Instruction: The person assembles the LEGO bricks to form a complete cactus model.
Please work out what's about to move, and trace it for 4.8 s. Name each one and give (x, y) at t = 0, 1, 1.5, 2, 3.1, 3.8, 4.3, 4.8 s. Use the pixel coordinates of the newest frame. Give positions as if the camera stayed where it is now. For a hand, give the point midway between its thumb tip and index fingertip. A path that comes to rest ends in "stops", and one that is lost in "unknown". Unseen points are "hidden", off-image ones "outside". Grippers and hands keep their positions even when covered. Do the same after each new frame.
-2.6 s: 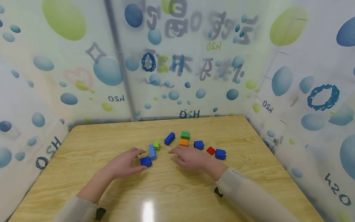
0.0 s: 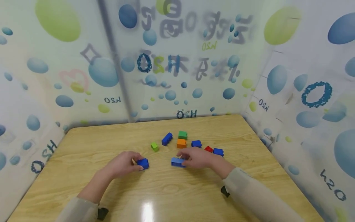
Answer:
dark blue square brick: (143, 164) (155, 159) (160, 159) (168, 161) (175, 164) stops
light blue long brick: (179, 162) (190, 159) (193, 156) (192, 155) (181, 157) (179, 157) stops
left hand: (139, 166) (151, 160) (158, 160) (163, 162) (170, 161) stops
right hand: (175, 162) (186, 161) (188, 155) (186, 156) (175, 157) stops

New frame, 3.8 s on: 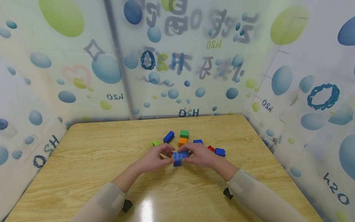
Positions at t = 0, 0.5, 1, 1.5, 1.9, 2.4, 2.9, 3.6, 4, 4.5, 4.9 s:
lime green square brick: (156, 144) (156, 144) (156, 144) (156, 144) (156, 144) (156, 144) (156, 144) (156, 145) (165, 147) (174, 151) (176, 153)
left hand: (170, 157) (170, 158) (170, 158) (170, 157) (161, 153) (149, 146) (155, 144) (152, 145) (160, 147) (170, 152) (174, 154)

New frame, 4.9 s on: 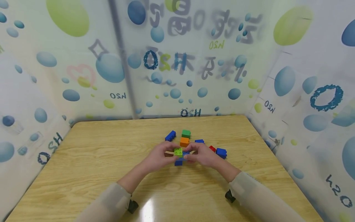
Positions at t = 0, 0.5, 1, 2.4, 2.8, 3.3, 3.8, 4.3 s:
left hand: (176, 153) (177, 153) (177, 153) (177, 153) (170, 143) (162, 137) (169, 135) (167, 135)

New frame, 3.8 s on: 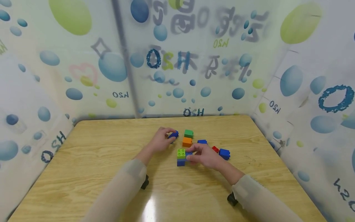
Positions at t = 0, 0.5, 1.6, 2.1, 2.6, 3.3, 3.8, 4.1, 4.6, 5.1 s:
dark blue long brick: (173, 135) (172, 136) (166, 138) (165, 136) (170, 143) (176, 149) stops
left hand: (172, 135) (170, 135) (164, 134) (166, 137) (172, 142) (179, 150) stops

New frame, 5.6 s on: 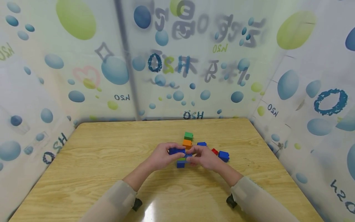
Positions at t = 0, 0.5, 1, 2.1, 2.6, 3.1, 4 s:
orange square brick: (187, 144) (187, 144) (187, 144) (187, 144) (184, 143) (173, 137) (166, 141)
left hand: (180, 152) (180, 152) (175, 141) (181, 143) (179, 142) (167, 138) (162, 142)

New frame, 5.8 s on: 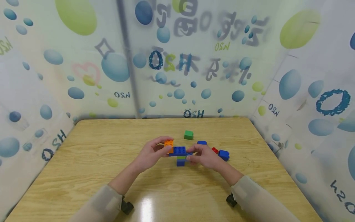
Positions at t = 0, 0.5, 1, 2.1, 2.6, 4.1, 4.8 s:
dark blue long brick: (177, 152) (177, 152) (172, 181) (172, 181) (172, 181) (174, 157) (177, 151)
orange square brick: (169, 146) (169, 148) (171, 150) (159, 153) hidden (161, 157) hidden
left hand: (168, 144) (169, 147) (170, 150) (158, 151) (166, 163) (170, 157) (175, 153)

